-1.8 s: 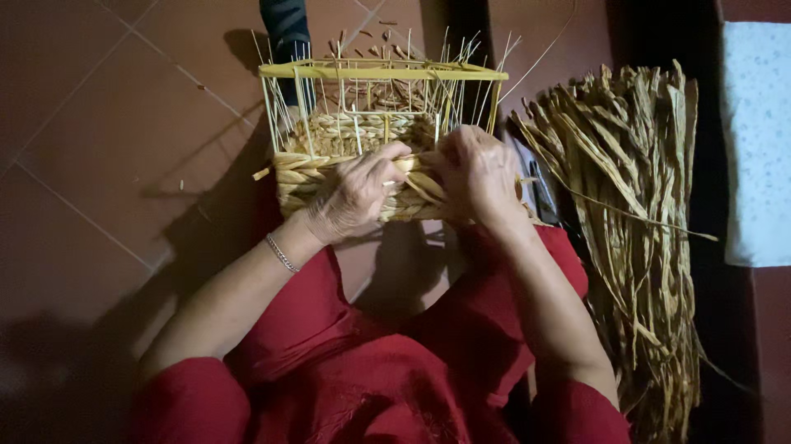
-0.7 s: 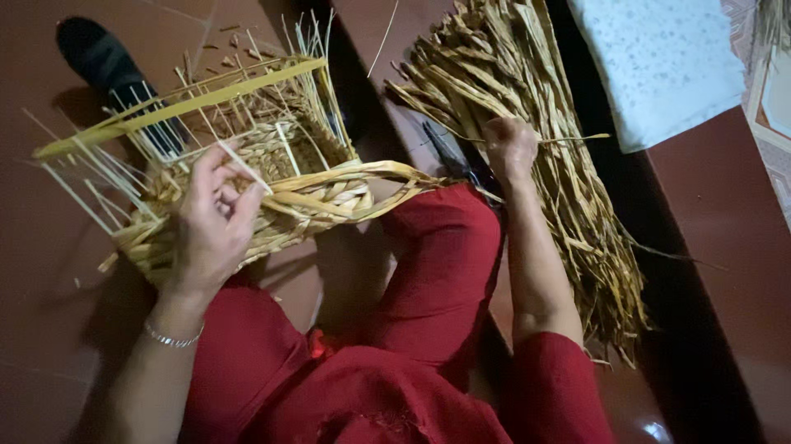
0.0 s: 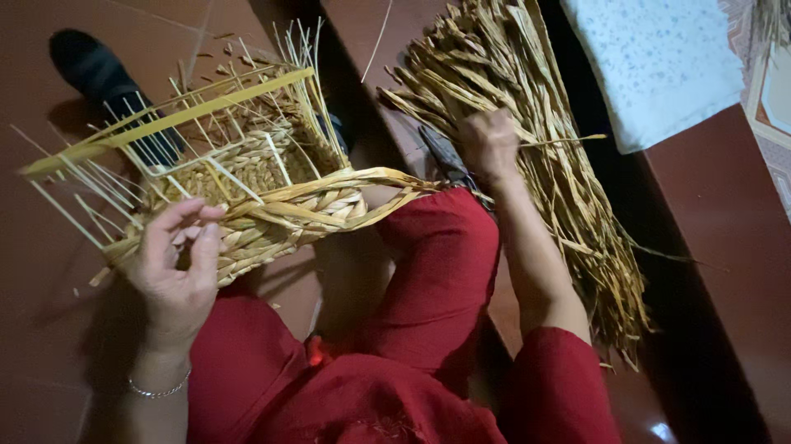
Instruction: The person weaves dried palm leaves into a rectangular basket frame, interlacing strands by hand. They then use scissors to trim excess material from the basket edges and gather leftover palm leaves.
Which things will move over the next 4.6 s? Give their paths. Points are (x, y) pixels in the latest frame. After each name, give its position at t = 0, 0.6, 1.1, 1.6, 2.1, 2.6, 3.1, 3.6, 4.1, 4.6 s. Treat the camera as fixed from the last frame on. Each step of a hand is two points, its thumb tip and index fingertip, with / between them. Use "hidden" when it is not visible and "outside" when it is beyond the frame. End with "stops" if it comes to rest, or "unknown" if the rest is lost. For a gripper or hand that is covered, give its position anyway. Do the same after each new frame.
single dried palm leaf strand: (497, 166) (500, 208) (438, 199) (376, 231) (430, 203) (401, 179) (402, 168) (416, 165) (437, 168) (445, 155)
left hand: (209, 225)/(197, 202) (266, 230)/(269, 215) (322, 223)/(329, 188) (315, 248)/(319, 239) (260, 179)/(252, 166) (270, 211)/(265, 215) (273, 187)/(268, 195) (273, 175)/(279, 171) (273, 185)/(295, 162) (310, 184)/(300, 158)
right hand: (469, 114)/(465, 112) (468, 143)/(463, 134) (456, 200)/(447, 192) (384, 245)/(367, 220) (333, 181)/(336, 173) (289, 190)/(302, 180) (290, 191)/(306, 181) (335, 213)/(329, 196) (344, 179)/(329, 158) (327, 147)/(325, 140)

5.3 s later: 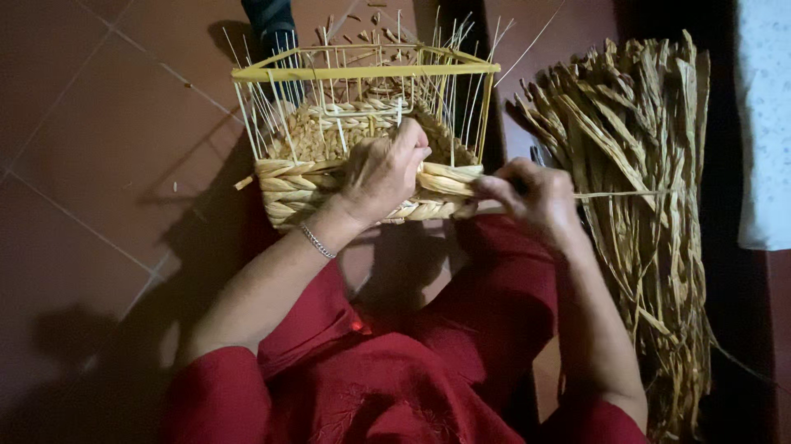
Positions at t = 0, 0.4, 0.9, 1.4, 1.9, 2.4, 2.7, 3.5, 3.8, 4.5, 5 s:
rectangular woven basket with yellow frame: (367, 138) (363, 142) (360, 139) (359, 140) (364, 141) (361, 143) (361, 142) (359, 142) (365, 142) (360, 141) (350, 145)
single dried palm leaf strand: (578, 195) (542, 178) (543, 187) (545, 189) (527, 226) (580, 223) (579, 221) hidden hidden hidden hidden
left hand: (425, 144)/(418, 144) (422, 149)/(426, 100) (416, 150)/(430, 147) (418, 175)/(447, 154) (452, 188)/(447, 175) (440, 183)/(442, 174) (446, 149)/(443, 147) (455, 154)/(436, 138) (462, 198)/(458, 199) (459, 152)/(457, 148) (448, 162)/(456, 139)
right hand: (484, 182)/(497, 179) (568, 185)/(599, 174) (498, 221)/(508, 208) (510, 218)/(506, 201) (518, 151)/(519, 150) (464, 166)/(487, 157) (471, 166)/(487, 162) (561, 212)/(561, 199) (575, 194)/(586, 183) (712, 140)/(720, 140) (483, 131)/(487, 118)

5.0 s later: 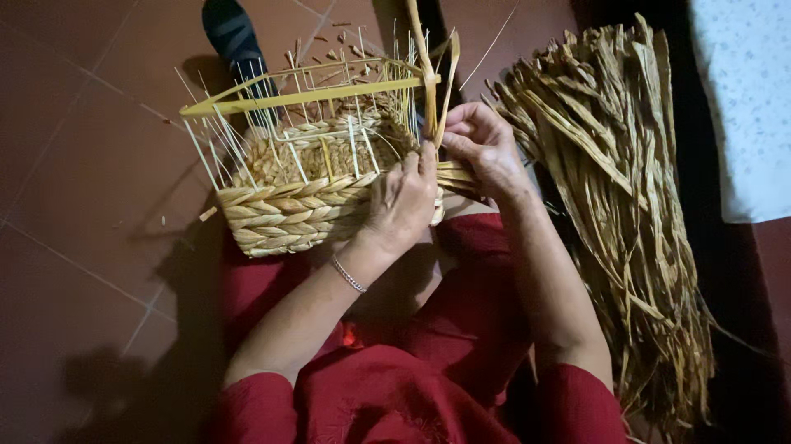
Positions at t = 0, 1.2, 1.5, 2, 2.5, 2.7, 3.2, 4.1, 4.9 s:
rectangular woven basket with yellow frame: (315, 160) (326, 151) (326, 158) (345, 153) (333, 152) (339, 154) (345, 153) (355, 137) (403, 95)
left hand: (417, 166)/(422, 143) (306, 189)/(317, 183) (206, 163)/(212, 163) (217, 160)/(225, 170) (328, 225)/(283, 180) (346, 262)/(321, 169) (345, 236)/(337, 169) (286, 209)/(245, 180) (440, 212)/(417, 148)
right hand: (445, 132)/(448, 119) (473, 143)/(477, 130) (459, 136)/(456, 141) (496, 135)/(491, 142) (556, 154)/(545, 162) (461, 216)/(495, 152) (433, 210)/(436, 158) (443, 190)/(462, 129) (500, 177)/(532, 128)

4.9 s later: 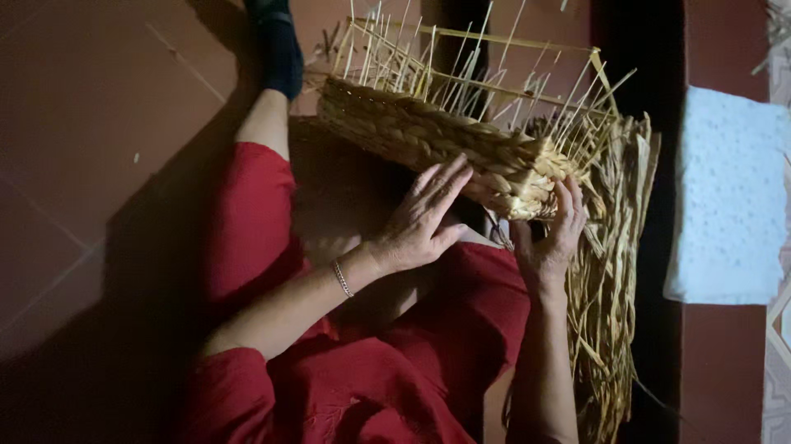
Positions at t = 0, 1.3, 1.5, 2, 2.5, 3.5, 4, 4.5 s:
rectangular woven basket with yellow frame: (463, 117) (491, 159) (485, 132) (476, 114) stops
large black metal scissors: hidden (506, 256) (508, 243) (552, 287) (610, 345) (573, 227) (569, 218) (643, 271)
left hand: (465, 230)/(470, 169) (430, 216)/(461, 170) (444, 214)/(473, 170) (466, 219)/(484, 182) (430, 157)/(437, 141) (492, 192)/(489, 170) (494, 192)/(490, 169) (502, 191)/(496, 168)
right hand: (517, 213)/(561, 182) (500, 290)/(506, 285) (513, 274)/(518, 264) (530, 292)/(540, 284) (604, 377)/(616, 347) (565, 260)/(607, 219) (572, 252)/(600, 208) (616, 300)/(636, 286)

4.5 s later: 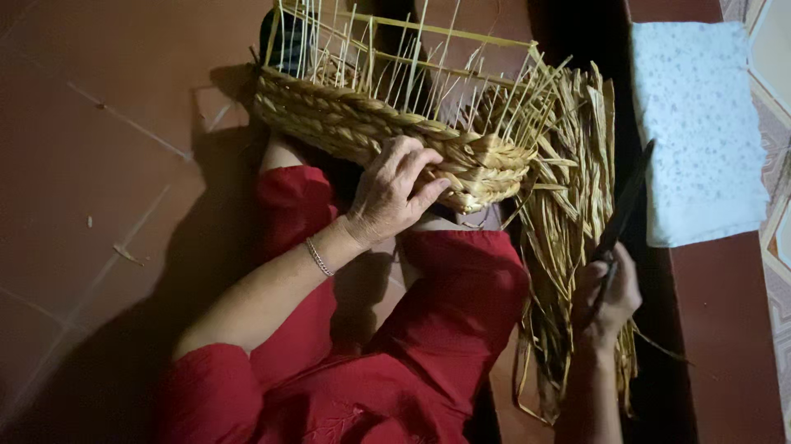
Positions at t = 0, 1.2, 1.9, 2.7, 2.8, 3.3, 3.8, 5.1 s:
rectangular woven basket with yellow frame: (395, 109) (385, 75) (303, 93) (300, 181) (298, 183) (303, 191) (298, 186) (411, 176)
large black metal scissors: (615, 228) (496, 289) hidden hidden hidden hidden hidden hidden
left hand: (446, 182)/(434, 161) (281, 21)/outside (177, 86)/(175, 50) (181, 247)/(198, 235) (182, 256)/(198, 248) (153, 189)/(176, 199) (197, 150)/(211, 158) (369, 134)/(377, 120)
right hand: (593, 263)/(611, 245) (487, 322)/(507, 306) (519, 311)/(544, 299) (403, 229)/(376, 225) (407, 230)/(379, 231) (395, 232)/(375, 227) (402, 237)/(388, 234) (492, 349)/(505, 345)

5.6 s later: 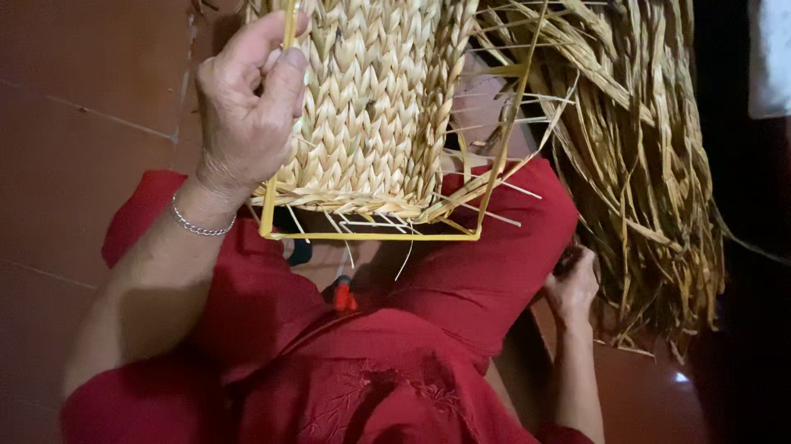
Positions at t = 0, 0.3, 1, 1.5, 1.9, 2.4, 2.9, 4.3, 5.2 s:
rectangular woven basket with yellow frame: (371, 105) (367, 98) (350, 88) (348, 80) (347, 81) (350, 81) (348, 78) (358, 90) (354, 97)
large black metal scissors: hidden (606, 262) (679, 299) (515, 111) (499, 108) (499, 111) (498, 113) (507, 178) (490, 164)
left hand: (298, 54)/(305, 34) (312, 50)/(319, 15) (340, 54)/(328, 2) (340, 45)/outside (341, 49)/outside (341, 49)/outside (341, 47)/outside (316, 58)/(306, 10) (347, 70)/outside
right hand: (541, 263)/(571, 249) (596, 284)/(618, 273) (666, 344)/(702, 289) (508, 158)/(530, 87) (493, 146)/(513, 84) (498, 146)/(509, 83) (504, 135)/(517, 81) (547, 222)/(530, 178) (497, 195)/(482, 145)

